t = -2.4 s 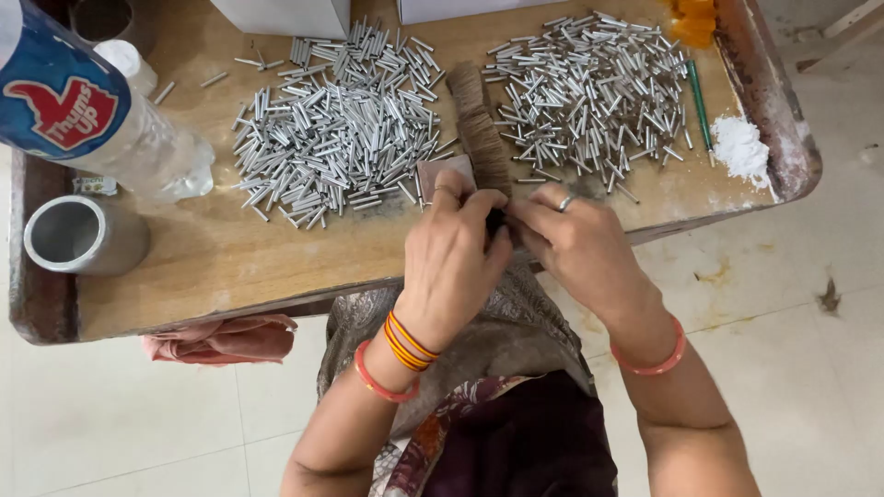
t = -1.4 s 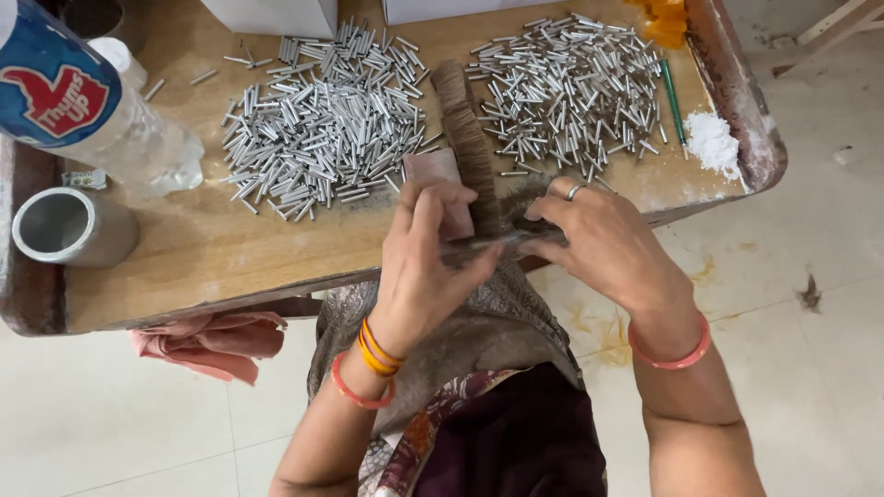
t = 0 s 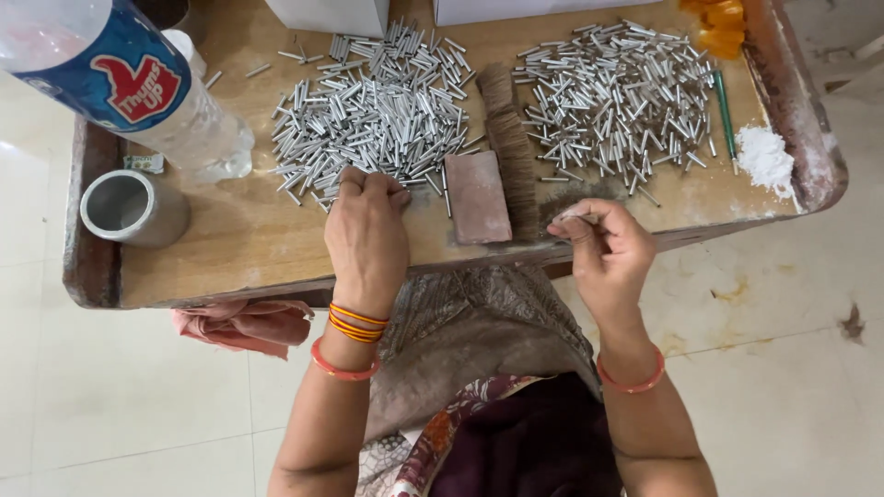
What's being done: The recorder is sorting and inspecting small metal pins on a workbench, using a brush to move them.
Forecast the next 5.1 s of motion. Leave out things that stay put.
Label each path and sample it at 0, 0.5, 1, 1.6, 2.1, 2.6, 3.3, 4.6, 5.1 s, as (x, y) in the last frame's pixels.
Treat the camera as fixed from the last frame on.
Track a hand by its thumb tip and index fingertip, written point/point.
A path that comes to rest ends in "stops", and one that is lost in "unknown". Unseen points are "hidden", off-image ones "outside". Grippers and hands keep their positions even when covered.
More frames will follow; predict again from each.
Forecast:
small silver metal tube: hidden (517, 275) (516, 276) (500, 279) (502, 285) hidden hidden hidden hidden
small tuft of brown bristles: (580, 217) (552, 269) (539, 276) hidden hidden hidden hidden hidden hidden
small tuft of brown bristles: hidden hidden hidden hidden hidden hidden hidden (542, 274) (518, 292)
left hand: (401, 194)/(393, 195) (509, 280)/(491, 244) (502, 278)/(449, 247) (482, 278)/(431, 250) (493, 290)/(439, 250) (517, 246)/(496, 176) (530, 224)/(529, 197) (537, 283)/(502, 221) (508, 283)/(492, 241)
right hand: (569, 216)/(572, 212) (545, 272)/(546, 266) (529, 274)/(537, 268) (504, 297)/(505, 266) (512, 295)/(510, 281) (596, 199)/(595, 145) (543, 225)/(546, 206) (549, 284)/(553, 272) (522, 288)/(526, 279)

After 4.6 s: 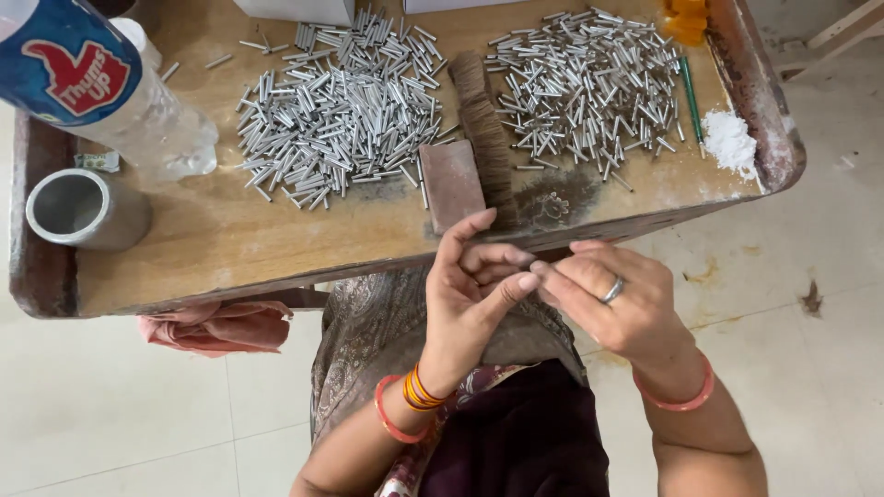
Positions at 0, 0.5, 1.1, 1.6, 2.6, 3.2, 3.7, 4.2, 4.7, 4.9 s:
small silver metal tube: hidden hidden hidden hidden (503, 283) (498, 286) (490, 295) (505, 268) hidden hidden
small tuft of brown bristles: (533, 271) (508, 289) (576, 216) (565, 234) hidden hidden hidden hidden hidden hidden
left hand: (528, 279)/(491, 215) (498, 279)/(481, 236) (406, 179)/(398, 175) (380, 165)/(383, 159) (488, 283)/(441, 271) (481, 290)/(428, 265) (477, 292)/(421, 264) (492, 274)/(451, 252) (501, 232)/(485, 177) (508, 229)/(514, 192)
right hand: (540, 280)/(544, 268) (512, 284)/(516, 275) (563, 212)/(565, 208) (555, 235)/(556, 229) (518, 289)/(522, 275) (504, 299)/(508, 279) (503, 306)/(504, 292) (537, 255)/(529, 249) (558, 206)/(555, 157) (537, 229)/(534, 212)

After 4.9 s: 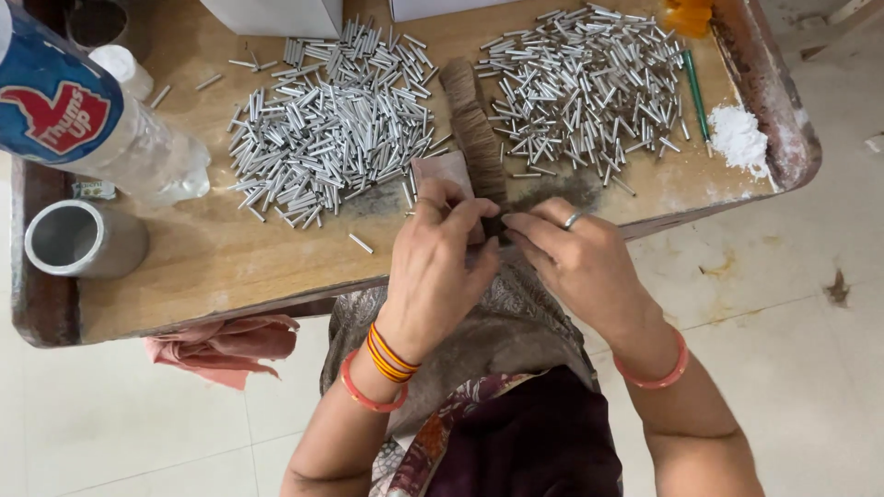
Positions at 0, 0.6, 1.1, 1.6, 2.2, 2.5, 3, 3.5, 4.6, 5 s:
small silver metal tube: (360, 243) (360, 243) (360, 243) (360, 243) (373, 240) (379, 238) (495, 284) (483, 286) (465, 301) hidden
small tuft of brown bristles: hidden hidden hidden (509, 285) (568, 225) (560, 227) (524, 282) hidden hidden hidden
left hand: (486, 243)/(488, 205) (499, 234)/(492, 220) (498, 278)/(473, 243) (501, 286)/(467, 232) (362, 269)/(362, 250) (366, 245)/(364, 242) (481, 297)/(437, 257) (463, 287)/(414, 278) (454, 303)/(394, 276) (456, 289)/(407, 258)
right hand: (517, 240)/(512, 222) (523, 230)/(530, 220) (548, 237)/(553, 222) (512, 299)/(518, 284) (559, 223)/(560, 221) (548, 226)/(551, 221) (512, 284)/(513, 276) (491, 311)/(493, 263) (471, 318)/(465, 305) (472, 308)/(464, 280)

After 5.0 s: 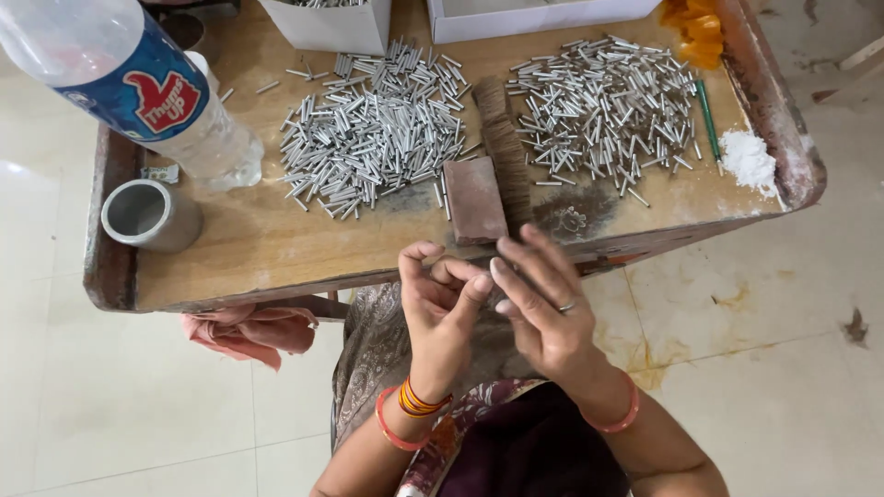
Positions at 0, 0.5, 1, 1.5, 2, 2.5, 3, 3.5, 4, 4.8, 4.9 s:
small tuft of brown bristles: hidden hidden hidden hidden hidden (534, 273) (512, 293) (575, 224) (563, 258) hidden hidden
left hand: (485, 279)/(441, 249) (515, 234)/(504, 175) (518, 233)/(518, 198) (524, 231)/(518, 218) (525, 253)/(509, 204) (527, 280)/(497, 227) (500, 288)/(482, 254) (424, 201)/(414, 201) (420, 225)/(423, 219) (490, 287)/(446, 267) (489, 287)/(445, 268)
right hand: (500, 295)/(497, 264) (584, 201)/(573, 154) (537, 234)/(526, 217) (532, 233)/(541, 218) (561, 252)/(566, 223) (537, 282)/(539, 277) (516, 287)/(518, 281) (568, 220)/(570, 220) (550, 261)/(551, 255) (522, 293)/(531, 282) (519, 295)/(522, 279)

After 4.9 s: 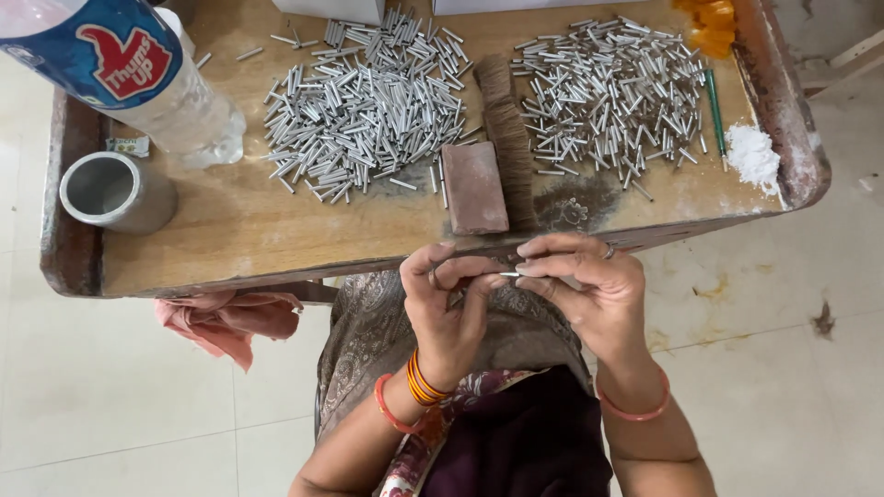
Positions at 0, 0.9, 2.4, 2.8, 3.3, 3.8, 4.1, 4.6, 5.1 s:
left hand: (491, 272)/(447, 251) (488, 285)/(434, 253) (475, 287)/(432, 255) (489, 290)/(443, 259) (516, 240)/(507, 176) (527, 216)/(519, 166) (518, 228)/(531, 195) (535, 223)/(532, 203) (531, 221)/(527, 187)
right hand: (523, 282)/(528, 266) (511, 293)/(510, 277) (503, 293)/(508, 280) (502, 298)/(508, 278) (544, 221)/(536, 194) (608, 203)/(589, 143) (555, 233)/(552, 210) (544, 221)/(550, 207) (576, 234)/(581, 219)

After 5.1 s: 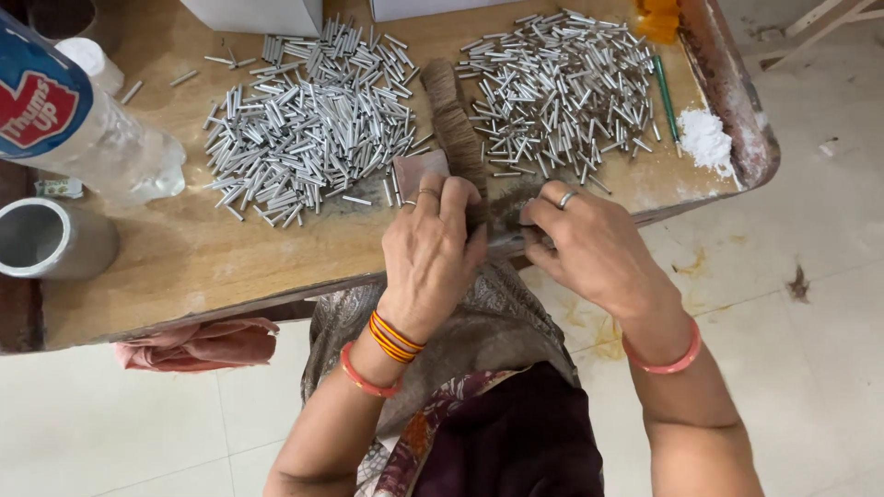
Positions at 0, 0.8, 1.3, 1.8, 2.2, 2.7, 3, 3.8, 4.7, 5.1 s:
small silver metal tube: (356, 200) (356, 200) (356, 200) (454, 264) (472, 281) (457, 280) (453, 288) (445, 301) hidden hidden
small tuft of brown bristles: hidden (495, 279) (535, 218) (511, 252) (501, 272) hidden hidden hidden hidden hidden
left hand: (481, 230)/(471, 196) (483, 275)/(446, 230) (381, 234)/(382, 220) (444, 270)/(438, 261) (464, 286)/(415, 249) (442, 282)/(392, 269) (441, 286)/(384, 265) (434, 297)/(376, 275) (414, 280)/(375, 263) (420, 264)/(384, 233)
right hand: (529, 238)/(532, 223) (487, 300)/(504, 268) (529, 218)/(529, 216) (501, 258)/(501, 254) (490, 274)/(490, 269) (463, 299)/(470, 232) (463, 296)/(460, 281) (457, 310)/(456, 296) (442, 316)/(437, 282) (501, 228)/(540, 168)

